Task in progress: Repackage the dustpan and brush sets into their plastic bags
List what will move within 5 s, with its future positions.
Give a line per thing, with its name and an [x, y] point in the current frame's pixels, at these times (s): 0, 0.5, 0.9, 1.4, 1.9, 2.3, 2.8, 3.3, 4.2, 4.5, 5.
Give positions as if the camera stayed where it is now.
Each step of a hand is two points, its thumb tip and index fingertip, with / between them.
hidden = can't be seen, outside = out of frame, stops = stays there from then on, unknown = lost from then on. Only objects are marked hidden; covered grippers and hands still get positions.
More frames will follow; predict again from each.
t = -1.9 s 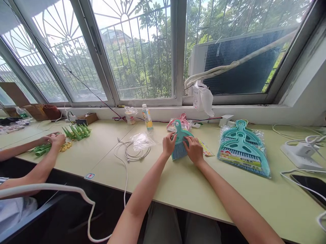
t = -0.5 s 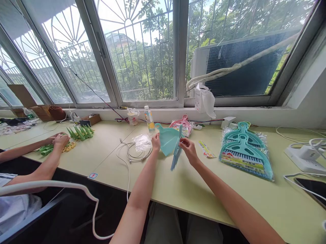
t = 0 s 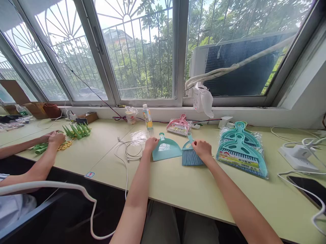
small teal dustpan: [166, 149] [165, 151] [165, 151] [167, 151] [169, 149] [177, 154] [190, 157] [190, 155] stops
left hand: [159, 139]/[158, 145] [157, 137]/[157, 142] [155, 136]/[156, 141] [162, 139]/[158, 144] [160, 140]/[159, 143] [172, 145]/[167, 150] [172, 146]/[170, 144] [170, 144]/[175, 144] [171, 145]/[174, 147] [171, 145]/[174, 148] [172, 144]/[176, 140]
right hand: [194, 143]/[195, 146] [196, 144]/[196, 148] [195, 144]/[196, 147] [191, 149]/[193, 150] [191, 151]/[193, 150] [186, 144]/[187, 144] [182, 149]/[184, 149] [182, 149]/[183, 148] [183, 148]/[183, 149] [183, 148]/[183, 148] [183, 148]/[185, 147]

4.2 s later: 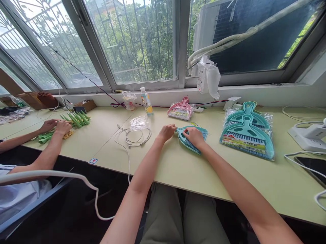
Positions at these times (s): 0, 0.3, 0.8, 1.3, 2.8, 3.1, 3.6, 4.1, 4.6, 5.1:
small teal dustpan: [191, 138] [191, 137] [192, 138] [193, 133] [169, 122] [174, 122] [180, 122] [181, 122] [181, 123] [180, 125]
small teal hand brush: [190, 139] [190, 138] [190, 138] [189, 134] [170, 120] [175, 121] [180, 121] [181, 121] [181, 122] [180, 124]
colorful paper label card: [197, 125] [197, 125] [197, 125] hidden [189, 128] [188, 124] [186, 125] stops
left hand: [171, 131]/[175, 132] [171, 130]/[174, 133] [173, 129]/[176, 124] [187, 130]/[188, 126] [168, 124]/[164, 120] [173, 125]/[169, 120] [179, 127]/[175, 120] [180, 127]/[177, 120] [178, 125]/[176, 121] [160, 120]/[159, 118]
right hand: [184, 132]/[184, 133] [184, 133]/[184, 133] [184, 132]/[186, 131] [190, 123]/[192, 124] [189, 129]/[191, 128] [188, 125]/[190, 127] [187, 124]/[190, 130] [189, 126]/[193, 128] [187, 126]/[189, 127] [186, 127]/[189, 127]

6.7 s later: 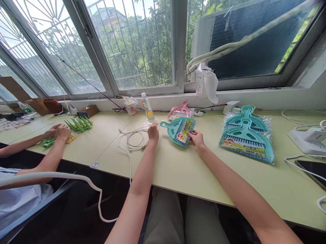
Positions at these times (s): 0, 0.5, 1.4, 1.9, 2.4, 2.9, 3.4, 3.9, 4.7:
small teal dustpan: [179, 131] [181, 129] [189, 127] [186, 125] [186, 123] stops
small teal hand brush: [179, 129] [181, 128] [189, 125] [186, 123] [186, 122] stops
colorful paper label card: [185, 131] [187, 130] [194, 129] [192, 127] stops
clear plastic bag: [150, 123] [157, 117] [169, 116] [173, 114] [173, 112] [174, 116] stops
left hand: [153, 128]/[158, 125] [158, 126]/[164, 123] [168, 128]/[175, 124] [173, 129]/[179, 123] [163, 119]/[167, 117] [177, 125]/[178, 122] [183, 130]/[182, 123] stops
right hand: [185, 132]/[188, 131] [187, 131]/[190, 130] [194, 131]/[196, 131] [191, 128]/[192, 128] [191, 126]/[194, 126] [188, 127]/[190, 127] [190, 127]/[194, 127] [190, 128]/[197, 125] [195, 123]/[197, 122]

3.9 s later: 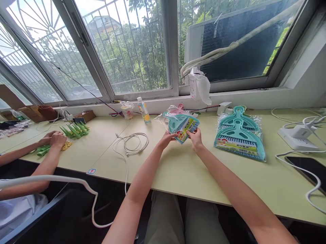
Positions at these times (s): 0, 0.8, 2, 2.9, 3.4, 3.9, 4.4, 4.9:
clear plastic bag: [173, 119] [172, 119] [172, 123] [172, 121] [171, 122] [175, 120] [178, 120] [181, 121]
left hand: [180, 135]/[178, 126] [178, 134]/[176, 125] [178, 135]/[178, 130] [167, 126]/[172, 124] [170, 129]/[174, 126] [178, 132]/[182, 128] [182, 133]/[185, 130] [182, 138]/[182, 132]
right hand: [185, 130]/[192, 127] [189, 125]/[192, 124] [187, 131]/[190, 128] [186, 128]/[188, 126] [186, 128]/[187, 125] [188, 127]/[191, 125] [190, 127]/[193, 124] [195, 126]/[195, 128]

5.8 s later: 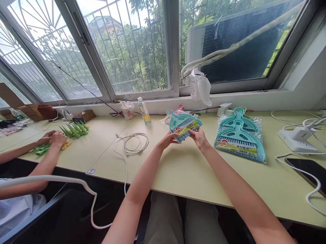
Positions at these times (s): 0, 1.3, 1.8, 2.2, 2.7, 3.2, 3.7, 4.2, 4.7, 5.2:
small teal dustpan: [183, 125] [186, 120] [187, 120] [186, 121] [188, 122] [187, 122] [186, 123] [175, 124] [175, 126] [177, 127]
small teal hand brush: [183, 124] [186, 120] [187, 119] [186, 120] [188, 121] [187, 121] [186, 122] [175, 123] [175, 125] [177, 127]
colorful paper label card: [187, 130] [188, 126] [189, 126] [189, 127] [190, 128] [189, 128] [187, 128] [177, 128] [176, 131] [178, 132]
clear plastic bag: [180, 122] [185, 120] [186, 121] [186, 122] [187, 122] [187, 123] [185, 123] [175, 124] [175, 125] [177, 127]
left hand: [181, 135]/[183, 130] [180, 129]/[180, 125] [184, 131]/[185, 126] [185, 132]/[185, 127] [186, 133]/[185, 128] [185, 134]/[184, 128] [182, 134]/[182, 128] [171, 132]/[171, 128] [167, 134]/[169, 132] [170, 136]/[173, 137]
right hand: [188, 129]/[191, 127] [189, 127]/[193, 125] [190, 128]/[194, 124] [191, 129]/[192, 125] [191, 128]/[193, 126] [190, 129]/[192, 127] [189, 130]/[190, 128] [199, 128]/[196, 126] [188, 131]/[186, 125] [192, 129]/[189, 130]

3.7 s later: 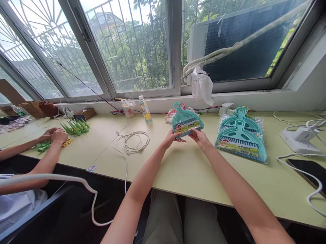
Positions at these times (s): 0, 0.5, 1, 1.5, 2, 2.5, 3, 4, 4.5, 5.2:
small teal dustpan: [186, 122] [176, 123] [176, 125] [178, 126] [178, 126] [179, 126] [179, 128] [181, 125] stops
small teal hand brush: [186, 121] [176, 122] [176, 124] [178, 125] [178, 125] [179, 125] [179, 127] [181, 124] stops
colorful paper label card: [188, 127] [177, 127] [176, 130] [179, 131] stops
clear plastic bag: [186, 122] [176, 123] [176, 124] [178, 125] [178, 125] [179, 125] [179, 127] [181, 124] stops
left hand: [183, 133]/[183, 127] [171, 131]/[171, 127] [168, 133]/[170, 131] [170, 135]/[174, 136] [172, 135]/[175, 135] [172, 136]/[175, 135] [173, 137]/[175, 136] [174, 129]/[174, 130] [172, 128]/[164, 120] [170, 130]/[168, 128]
right hand: [190, 129]/[191, 127] [200, 127]/[197, 125] [189, 131]/[187, 124] [193, 128]/[189, 129] [193, 130]/[189, 128] [193, 128]/[194, 120] [190, 130]/[188, 128] [192, 129]/[193, 125] [186, 130]/[190, 126] [186, 131]/[189, 130]

